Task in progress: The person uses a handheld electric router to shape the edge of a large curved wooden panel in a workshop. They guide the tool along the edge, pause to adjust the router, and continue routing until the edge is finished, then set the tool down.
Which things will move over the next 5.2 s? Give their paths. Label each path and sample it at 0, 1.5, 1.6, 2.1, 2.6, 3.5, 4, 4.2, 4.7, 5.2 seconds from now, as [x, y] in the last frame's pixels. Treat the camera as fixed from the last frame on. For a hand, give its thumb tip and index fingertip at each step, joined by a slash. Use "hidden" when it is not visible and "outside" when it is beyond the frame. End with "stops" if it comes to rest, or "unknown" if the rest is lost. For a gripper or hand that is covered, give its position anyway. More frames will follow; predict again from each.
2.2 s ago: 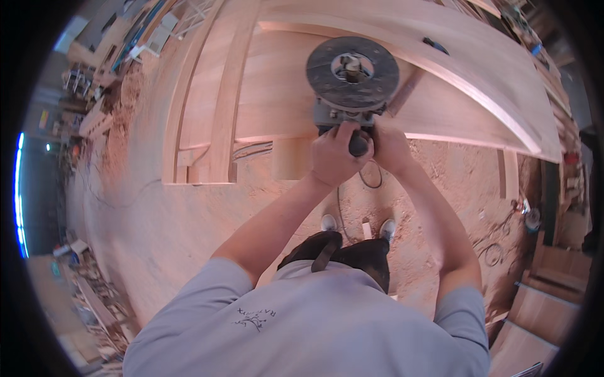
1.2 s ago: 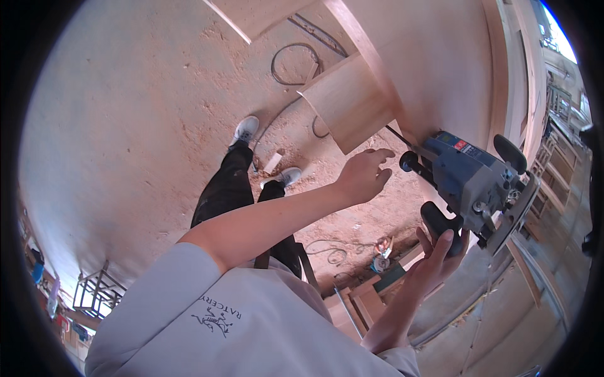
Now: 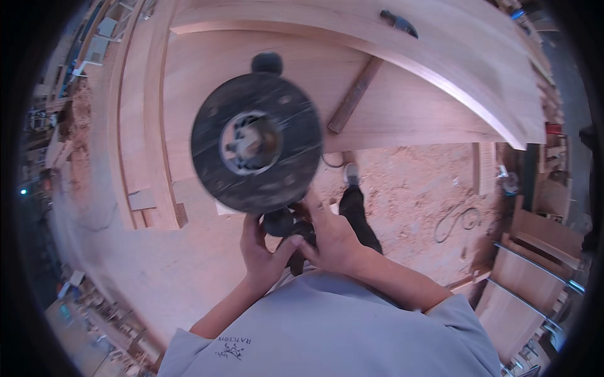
blue and grey electric plunge router: [261, 156] [300, 145] [307, 143] [328, 147] [292, 143] [286, 142] [289, 136] [291, 133] [289, 130] [286, 135]
left hand: [296, 236]/[269, 202] [306, 238]/[296, 195] [308, 240]/[304, 197] [245, 209]/[241, 197] [254, 203]/[246, 183] [266, 179]/[262, 183] [261, 174]/[264, 169] [263, 169]/[263, 168] [263, 165]/[271, 179] [263, 166]/[269, 176]
right hand: [295, 237]/[305, 181] [306, 232]/[327, 186] [304, 229]/[328, 194] [317, 218]/[330, 216] [324, 217]/[334, 207] [293, 192]/[311, 172] [287, 186]/[314, 173] [287, 184]/[314, 173] [282, 183]/[314, 169] [281, 188]/[309, 168]

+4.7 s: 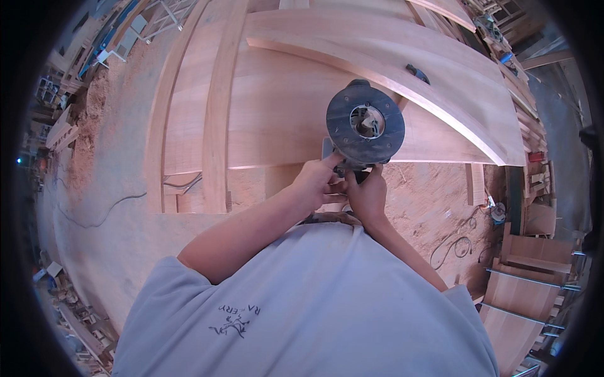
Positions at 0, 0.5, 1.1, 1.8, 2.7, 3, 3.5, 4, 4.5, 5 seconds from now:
blue and grey electric plunge router: [361, 132] [357, 135] [359, 136] [345, 132] [332, 135] [336, 136] [340, 134] [344, 132] stops
left hand: [344, 151]/[343, 165] [340, 154]/[341, 163] [345, 175]/[340, 167] [344, 202]/[326, 176] [335, 188]/[321, 183] [339, 187]/[320, 182] [342, 184]/[322, 182] stops
right hand: [349, 170]/[369, 164] [347, 174]/[366, 163] [340, 180]/[364, 161] [370, 173]/[362, 167] [357, 157]/[344, 172] [358, 157]/[344, 171] [349, 174]/[357, 163] stops

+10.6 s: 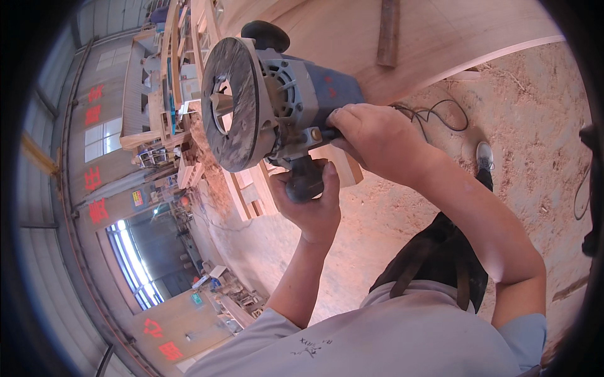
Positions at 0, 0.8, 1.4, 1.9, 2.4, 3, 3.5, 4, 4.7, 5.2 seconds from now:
left hand: [330, 167]/[301, 169] [344, 159]/[313, 161] [218, 112]/[246, 130] [222, 99]/[252, 124] [222, 101]/[252, 108] [262, 158]/[210, 68] [247, 170]/[215, 49] [239, 173]/[213, 52] [241, 176]/[216, 50] [236, 172]/[214, 51]
right hand: [338, 141]/[344, 128] [323, 85]/[336, 80] [264, 47]/[302, 60] [282, 45]/[310, 65] [315, 40]/[330, 78] [376, 121]/[363, 132] [375, 116]/[362, 134] [371, 123]/[354, 128] [370, 122]/[355, 133] [371, 129]/[356, 126]

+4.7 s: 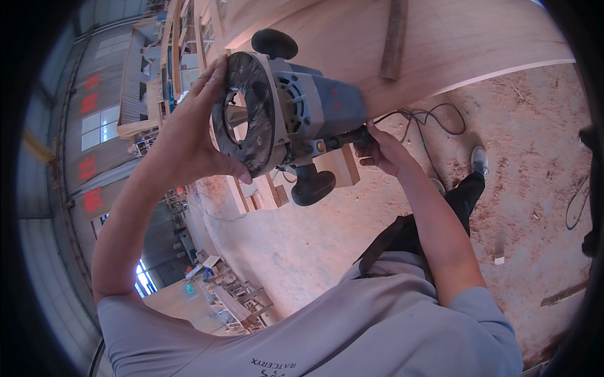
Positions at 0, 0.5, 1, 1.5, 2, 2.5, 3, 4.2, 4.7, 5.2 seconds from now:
left hand: [249, 178]/[228, 57] [244, 174]/[226, 58] [242, 176]/[231, 53] [242, 176]/[231, 53] [237, 166]/[230, 50] [237, 172]/[227, 53] [232, 166]/[228, 52] [239, 168]/[230, 51] [235, 169]/[227, 51] [231, 168]/[226, 52]

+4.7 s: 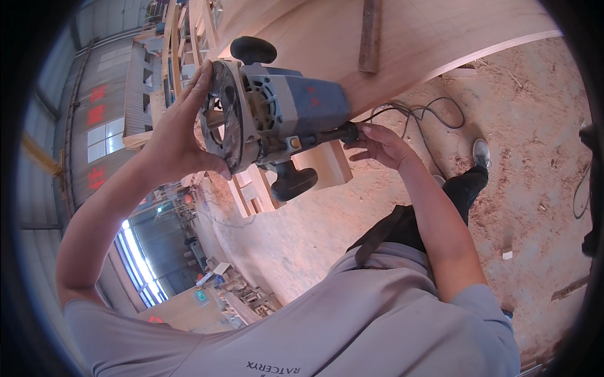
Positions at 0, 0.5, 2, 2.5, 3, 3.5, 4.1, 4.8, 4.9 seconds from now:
blue and grey electric plunge router: [274, 110] [273, 112] [271, 114] [274, 112] [272, 113] [274, 113] [261, 113] [257, 122] [262, 111]
left hand: [222, 169]/[207, 59] [219, 169]/[207, 60] [218, 169]/[208, 60] [218, 170]/[208, 62] [219, 171]/[207, 60] [216, 166]/[208, 60] [240, 163]/[221, 59] [266, 167]/[219, 121] [283, 166]/[231, 122]
right hand: [364, 115]/[346, 131] [358, 119]/[345, 135] [356, 121]/[344, 137] [360, 116]/[343, 137] [357, 125]/[345, 137] [353, 117]/[345, 138] [419, 144]/[421, 153] [479, 30]/[479, 18] [463, 7]/outside

